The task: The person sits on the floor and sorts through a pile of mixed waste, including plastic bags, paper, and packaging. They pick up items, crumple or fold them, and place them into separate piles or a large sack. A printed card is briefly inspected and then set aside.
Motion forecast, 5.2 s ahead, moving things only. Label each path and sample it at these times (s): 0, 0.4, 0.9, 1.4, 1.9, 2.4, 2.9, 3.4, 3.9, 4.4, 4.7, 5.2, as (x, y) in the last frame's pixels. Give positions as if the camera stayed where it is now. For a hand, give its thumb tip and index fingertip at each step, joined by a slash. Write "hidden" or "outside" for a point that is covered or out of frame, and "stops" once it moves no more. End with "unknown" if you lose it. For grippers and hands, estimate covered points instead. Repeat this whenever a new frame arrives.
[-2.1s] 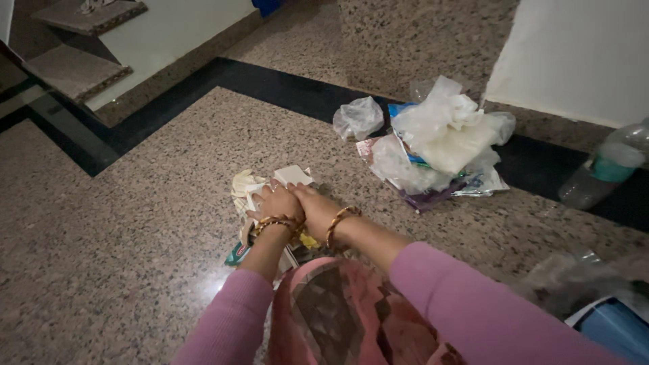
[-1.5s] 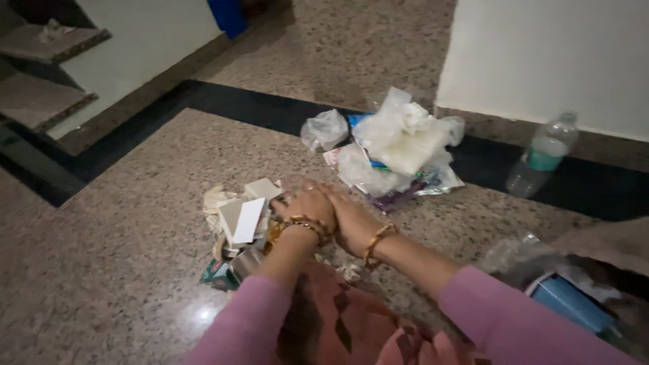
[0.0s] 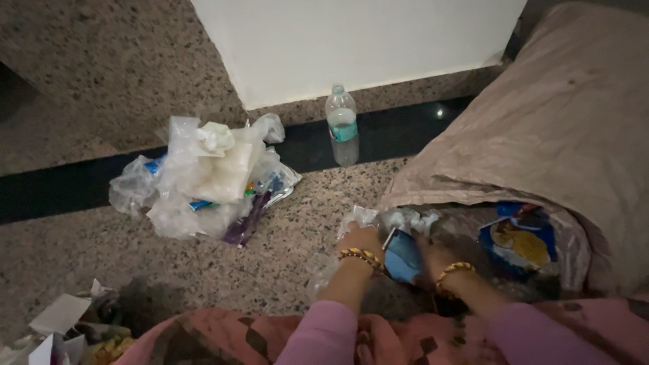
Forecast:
blue and black printed card: (403, 255) (400, 230) (392, 187) (376, 188) (380, 178) (397, 187) (381, 190) (365, 194) (357, 200) (347, 199) (336, 199) (336, 215)
flat grey cardboard packaging: hidden hidden (394, 232) (369, 224) (338, 214) (347, 218) (368, 226) (349, 219) (326, 203) (360, 227) (354, 222) (342, 212)
left hand: (375, 256)/(369, 240) (384, 267)/(376, 210) (391, 212)/(358, 204) (379, 203)/(331, 219) (355, 198)/(319, 205) (353, 213)/(327, 213) (344, 210)/(340, 208) (338, 203)/(330, 194) (344, 198)/(337, 198) (343, 196)/(309, 193) (358, 195)/(312, 185) (324, 181)/(309, 186)
right hand: (418, 283)/(417, 234) (416, 245)/(411, 232) (405, 207)/(397, 206) (387, 209)/(387, 201) (389, 196)/(395, 173) (404, 178)/(410, 165) (401, 180)/(411, 171) (376, 208)/(385, 198) (365, 228)/(377, 195) (368, 220)/(373, 196) (362, 236)/(357, 205) (360, 235)/(350, 195)

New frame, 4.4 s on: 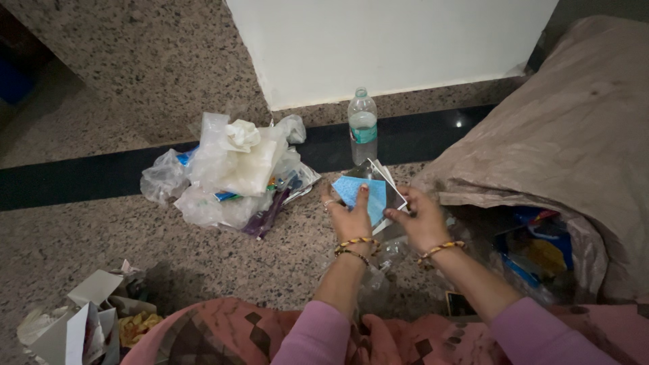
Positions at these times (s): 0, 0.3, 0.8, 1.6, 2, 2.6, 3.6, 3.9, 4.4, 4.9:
blue and black printed card: (367, 195) (356, 193) (356, 208) (348, 197) (364, 218) (382, 193) (233, 186) (140, 224) (30, 337) outside
flat grey cardboard packaging: (379, 221) (374, 215) (364, 204) (355, 190) (370, 217) (421, 191) hidden hidden outside outside
left hand: (364, 189)/(331, 186) (380, 189)/(335, 178) (348, 174)/(332, 178) (370, 179)/(331, 177) (345, 178)/(356, 199) (361, 190)/(351, 184) (203, 189)/(167, 187) (103, 241)/(79, 240) outside outside
right hand: (388, 214)/(394, 191) (381, 229)/(377, 200) (381, 226)/(372, 188) (375, 222)/(376, 200) (360, 253)/(358, 201) (397, 200)/(390, 210) (229, 193)/(242, 161) (126, 233)/(146, 185) (27, 334)/(20, 298) outside/(50, 352)

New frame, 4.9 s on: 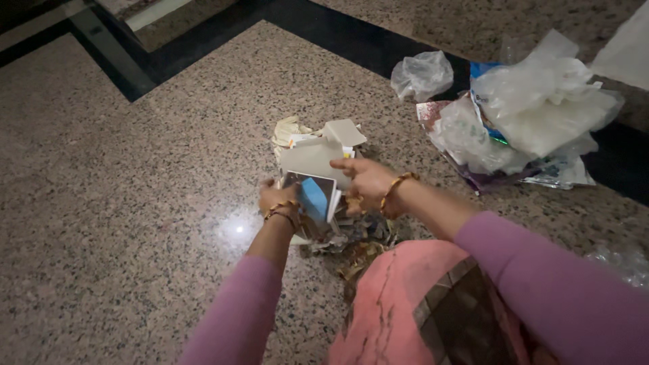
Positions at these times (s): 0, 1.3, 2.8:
blue and black printed card: (312, 199) (248, 223) (248, 223)
flat grey cardboard packaging: (312, 161) (301, 187) (349, 219)
left hand: (298, 184)/(273, 181) (290, 196)/(259, 197) (582, 215)/(562, 217)
right hand: (351, 195)/(331, 165) (343, 207)/(326, 180) (620, 262)/(595, 209)

